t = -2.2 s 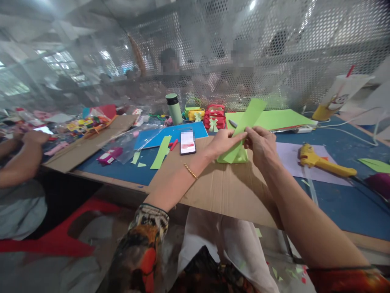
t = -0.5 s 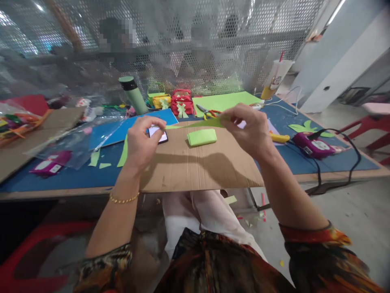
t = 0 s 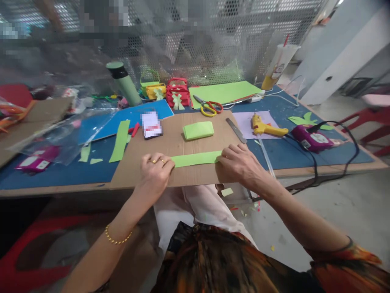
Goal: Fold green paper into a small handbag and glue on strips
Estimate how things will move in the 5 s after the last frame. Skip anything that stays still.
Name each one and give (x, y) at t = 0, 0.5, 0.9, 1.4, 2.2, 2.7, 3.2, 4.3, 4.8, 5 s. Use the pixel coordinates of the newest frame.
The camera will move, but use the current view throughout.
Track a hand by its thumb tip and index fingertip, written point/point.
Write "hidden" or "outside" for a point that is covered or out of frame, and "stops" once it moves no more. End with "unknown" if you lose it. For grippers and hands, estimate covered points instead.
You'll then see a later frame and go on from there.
long green paper strip: (195, 159) (205, 159) (209, 162) (208, 161) (207, 161) (205, 161) (205, 161) (199, 160) (196, 161) (195, 163)
left hand: (169, 164)/(173, 170) (187, 163)/(191, 164) (196, 167)/(197, 170) (194, 161)/(193, 167) (190, 161)/(189, 168) (185, 163)/(183, 170) (184, 161)/(187, 163) (196, 169)/(208, 159) (183, 172)/(190, 164) (170, 170)/(176, 160)
right hand: (218, 162)/(221, 166) (221, 164)/(223, 169) (225, 164)/(224, 171) (224, 160)/(224, 166) (223, 159)/(223, 160) (226, 157)/(224, 161) (227, 157)/(224, 158) (208, 184)/(207, 164) (199, 193)/(200, 164) (199, 191)/(201, 164)

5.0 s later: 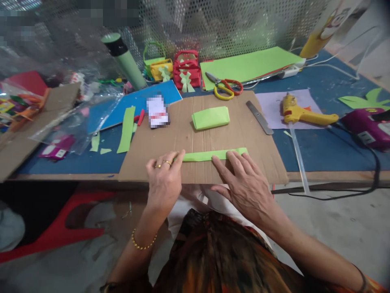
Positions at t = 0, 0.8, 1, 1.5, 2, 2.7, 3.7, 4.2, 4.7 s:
left hand: (178, 163)/(185, 151) (178, 159)/(178, 162) (176, 160)/(177, 162) (177, 159)/(179, 163) (176, 159)/(177, 162) (212, 178)/(211, 157) (210, 179)/(201, 154) (215, 179)/(211, 155) (214, 180)/(216, 157)
right hand: (209, 188)/(213, 157) (212, 184)/(216, 159) (213, 182)/(216, 159) (216, 180)/(216, 159) (221, 178)/(215, 159) (220, 177)/(216, 158) (222, 175)/(215, 158) (239, 178)/(244, 163) (216, 189)/(219, 161)

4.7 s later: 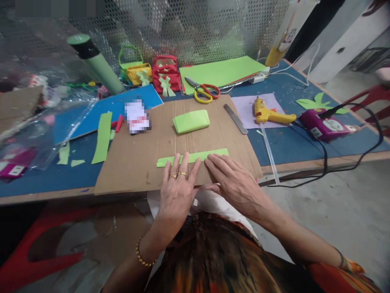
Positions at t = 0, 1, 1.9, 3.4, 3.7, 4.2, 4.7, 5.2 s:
long green paper strip: (193, 157) (198, 156) (197, 154) (203, 154) (199, 155) (197, 155) stops
left hand: (201, 182)/(200, 159) (183, 160)/(183, 163) (179, 153)/(181, 157) (179, 159)/(182, 160) (202, 178)/(186, 158) (215, 183)/(199, 155) (200, 180)/(197, 154) (176, 179)/(168, 156)
right hand: (201, 191)/(203, 163) (216, 156)/(217, 161) (214, 147)/(213, 151) (228, 149)/(225, 154) (228, 150)/(228, 157) (230, 151)/(231, 156) (202, 183)/(206, 156) (204, 183)/(205, 157)

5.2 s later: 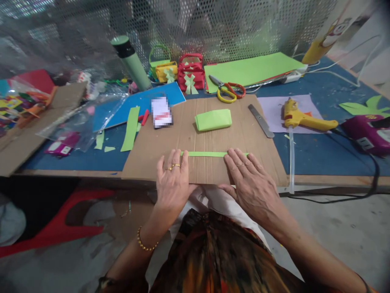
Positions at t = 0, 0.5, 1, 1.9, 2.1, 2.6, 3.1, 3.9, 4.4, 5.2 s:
long green paper strip: (212, 154) (213, 152) (213, 153) (211, 152) (212, 152) (211, 152) (211, 159) (229, 176) (203, 183) (213, 129)
left hand: (191, 175)/(186, 151) (200, 177)/(206, 150) (195, 171)/(209, 150) (196, 172)/(206, 149) (196, 175)/(206, 150) (181, 179)/(168, 153) (226, 192)/(216, 155) (220, 186)/(220, 197) (250, 158)/(231, 165) (237, 99)/(235, 98)
right hand: (220, 182)/(223, 156) (205, 183)/(215, 153) (223, 179)/(237, 157) (209, 180)/(217, 152) (224, 181)/(232, 153) (220, 186)/(230, 154) (231, 174)/(228, 160) (247, 172)/(243, 177) (235, 142)/(237, 163) (307, 63)/(303, 71)

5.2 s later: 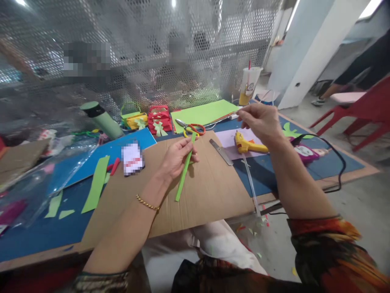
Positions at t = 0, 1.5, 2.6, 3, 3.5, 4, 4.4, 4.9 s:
long green paper strip: (185, 168) (184, 173) (185, 176) (184, 176) stops
yellow hot glue gun: (246, 145) (234, 137) (227, 144) (228, 142) (226, 143) stops
left hand: (198, 141)/(198, 139) (193, 141)/(197, 146) (203, 144)/(198, 150) (203, 144)/(202, 148) (203, 144)/(200, 149) (202, 144)/(200, 150) (201, 144)/(201, 149) (202, 145)/(198, 152)
right hand: (238, 113)/(238, 117) (227, 145)/(227, 153) (222, 150)/(233, 164) (222, 149)/(235, 163) (220, 151)/(234, 163) (220, 153)/(232, 161) (220, 150)/(236, 164) (221, 153)/(234, 163)

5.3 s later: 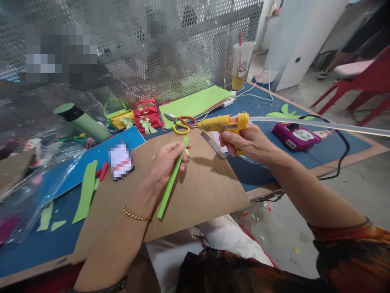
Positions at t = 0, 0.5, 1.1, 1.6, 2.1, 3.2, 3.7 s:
long green paper strip: (172, 177) (179, 193) (181, 214) (182, 214) (183, 212) (190, 205) (190, 205)
yellow hot glue gun: (227, 125) (233, 113) (228, 118) (229, 117) (230, 117) (238, 111) (231, 118)
left hand: (192, 141)/(189, 148) (202, 165)/(202, 164) (209, 179)/(204, 182) (211, 179)/(215, 183) (209, 179)/(212, 178) (170, 144)/(169, 140) (176, 152)/(177, 144)
right hand: (218, 132)/(224, 149) (224, 119)/(225, 135) (218, 124)/(220, 139) (218, 124)/(222, 135) (220, 124)/(223, 140) (229, 117)/(229, 133) (222, 126)/(225, 138)

